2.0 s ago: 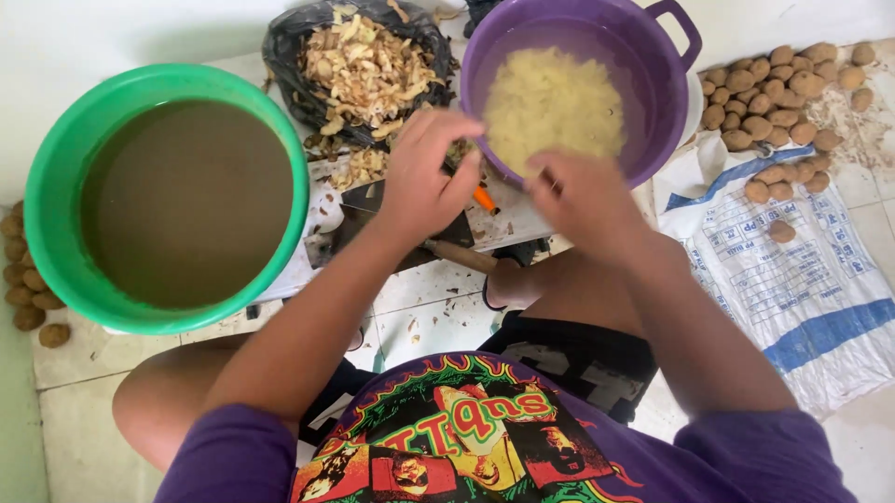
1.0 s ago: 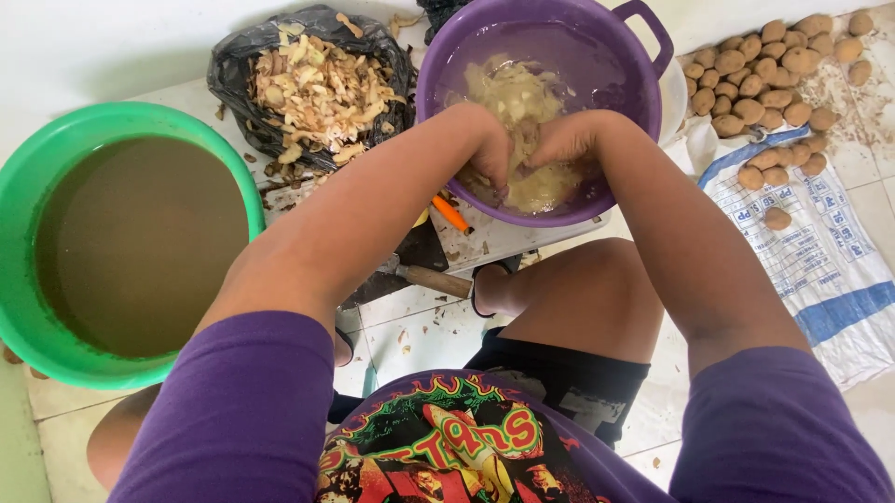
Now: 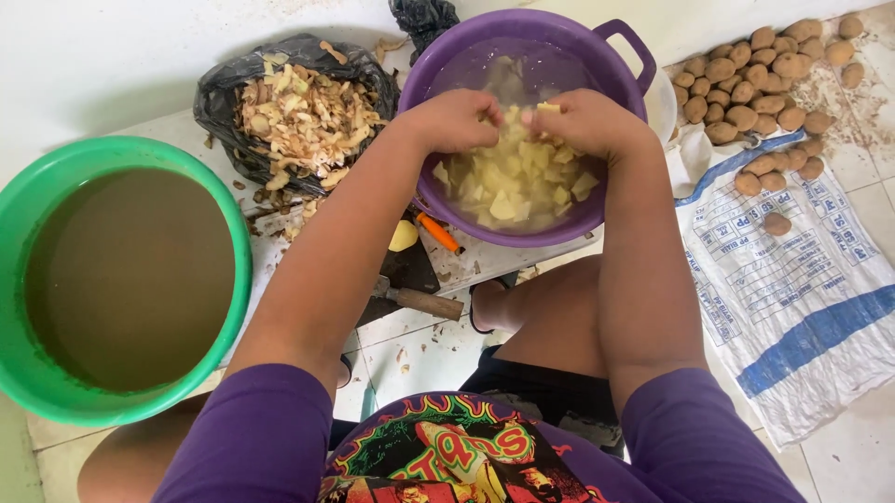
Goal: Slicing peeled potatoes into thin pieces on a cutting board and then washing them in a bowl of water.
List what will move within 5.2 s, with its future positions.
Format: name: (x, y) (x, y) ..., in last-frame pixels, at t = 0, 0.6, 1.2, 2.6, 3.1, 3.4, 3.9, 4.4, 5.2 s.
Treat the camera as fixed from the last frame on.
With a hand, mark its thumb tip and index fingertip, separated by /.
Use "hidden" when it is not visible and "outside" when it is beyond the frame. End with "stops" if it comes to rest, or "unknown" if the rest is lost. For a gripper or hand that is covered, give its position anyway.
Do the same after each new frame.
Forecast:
left hand: (489, 136)/(498, 134) (488, 194)/(497, 172) (493, 171)/(493, 150) (469, 133)/(486, 130) (484, 199)/(476, 178) (474, 230)/(471, 200) (522, 156)/(513, 156) (499, 144)/(493, 130) (496, 111)/(485, 132)
right hand: (523, 119)/(548, 144) (538, 194)/(516, 166) (537, 148)/(530, 132) (540, 136)/(557, 151) (541, 197)/(538, 183) (522, 223)/(541, 209) (517, 166)/(515, 167) (532, 134)/(546, 143) (551, 125)/(536, 124)

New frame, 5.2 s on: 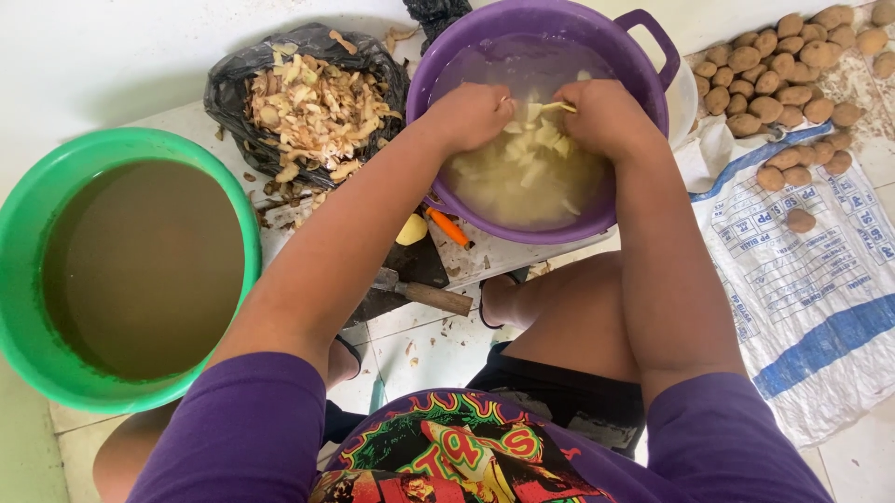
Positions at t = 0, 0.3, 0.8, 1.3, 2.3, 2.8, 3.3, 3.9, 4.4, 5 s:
peeled potato: (411, 229) (411, 229) (411, 229) (411, 229) (411, 229) (411, 229) (411, 229) (417, 229) (417, 218) (335, 294)
left hand: (511, 100)/(499, 121) (494, 136)/(508, 105) (497, 202)/(485, 170) (519, 154)/(520, 137) (514, 155)/(510, 113) (532, 99)/(516, 96) (433, 134)/(471, 102) (425, 241)/(419, 201) (425, 228)/(418, 198) (352, 296)/(325, 272)
right hand: (568, 114)/(553, 114) (558, 141)/(553, 143) (541, 214)/(555, 194) (537, 142)/(551, 149) (550, 124)/(539, 110) (549, 90)/(573, 88) (572, 139)/(562, 91) (434, 313)/(417, 292) (438, 311)/(421, 290) (441, 312)/(444, 279)

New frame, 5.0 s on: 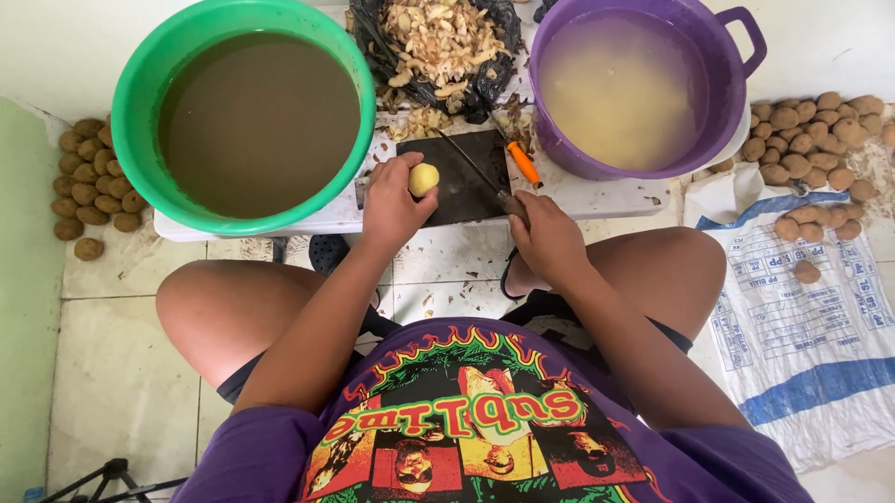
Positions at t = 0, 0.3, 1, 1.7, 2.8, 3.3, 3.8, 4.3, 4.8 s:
knife with wooden handle: (489, 183) (500, 174) (498, 179) (485, 197) (477, 206) (483, 210) (515, 207) (488, 204) (488, 202)
peeled potato: (422, 179) (433, 177) (457, 173) stops
left hand: (431, 191)/(417, 159) (439, 189)/(444, 140) (463, 189)/(454, 160) (455, 182)/(452, 169) (455, 179)/(449, 167) (455, 188)/(477, 167) (457, 180)/(462, 154) (448, 180)/(450, 157) (452, 186)/(449, 162)
right hand: (512, 218)/(518, 193) (530, 215)/(531, 190) (510, 227)/(521, 204) (501, 245)/(512, 228) (493, 252)/(507, 237) (500, 258)/(512, 249) (533, 263)/(544, 253) (500, 251)/(514, 237) (502, 249)/(515, 234)

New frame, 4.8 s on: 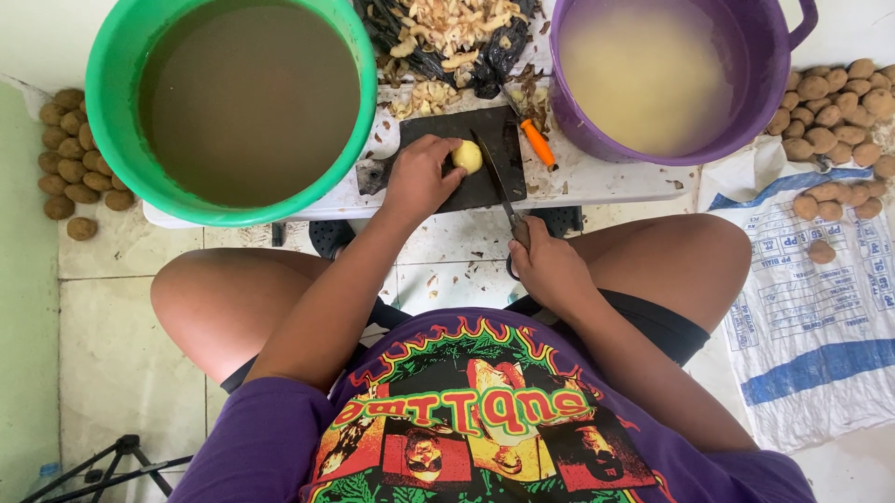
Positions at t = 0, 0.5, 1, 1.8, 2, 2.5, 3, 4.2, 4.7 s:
knife with wooden handle: (501, 190) (500, 190) (499, 189) (488, 186) (488, 186) (486, 195) (491, 201) (507, 194) (484, 206)
peeled potato: (467, 156) (466, 157) (466, 158) (465, 156) (465, 157) (466, 154) (473, 156) (466, 154) (434, 161)
left hand: (460, 171)/(458, 144) (461, 173)/(457, 145) (461, 172)/(457, 146) (459, 170)/(455, 148) (459, 170)/(455, 148) (460, 167)/(455, 144) (468, 165)/(476, 148) (460, 171)/(461, 143) (425, 172)/(437, 166)
right hand: (514, 241)/(527, 223) (513, 242)/(528, 224) (513, 241)/(528, 222) (503, 242)/(516, 217) (503, 243)/(514, 218) (498, 247)/(513, 232) (505, 259)/(519, 244) (519, 254)/(530, 233) (502, 260)/(512, 238)

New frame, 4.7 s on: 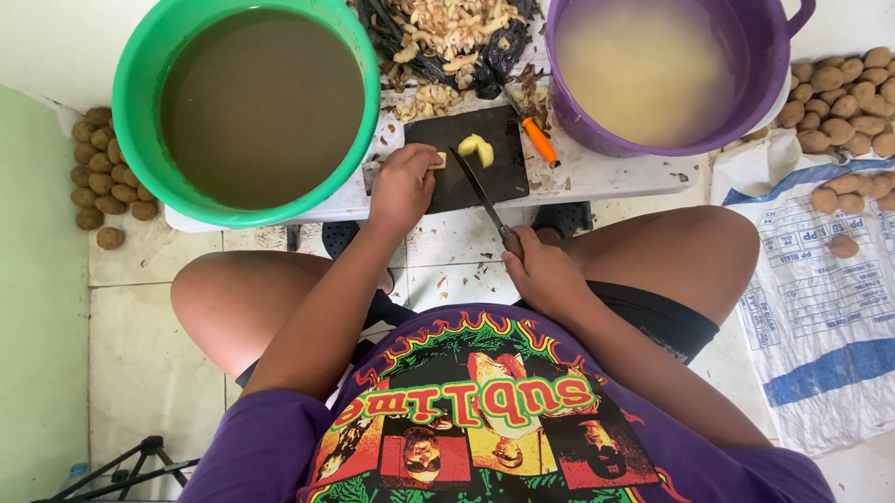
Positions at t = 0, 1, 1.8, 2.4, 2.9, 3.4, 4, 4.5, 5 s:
left hand: (428, 171)/(439, 165) (446, 177)/(446, 175) stops
right hand: (504, 254)/(514, 233) (504, 255)/(510, 232) (503, 250)/(509, 231) (501, 258)/(510, 240) (519, 268)/(527, 251) (516, 259)/(523, 242) (504, 254)/(502, 220) (502, 257)/(500, 222) (502, 262)/(502, 232)

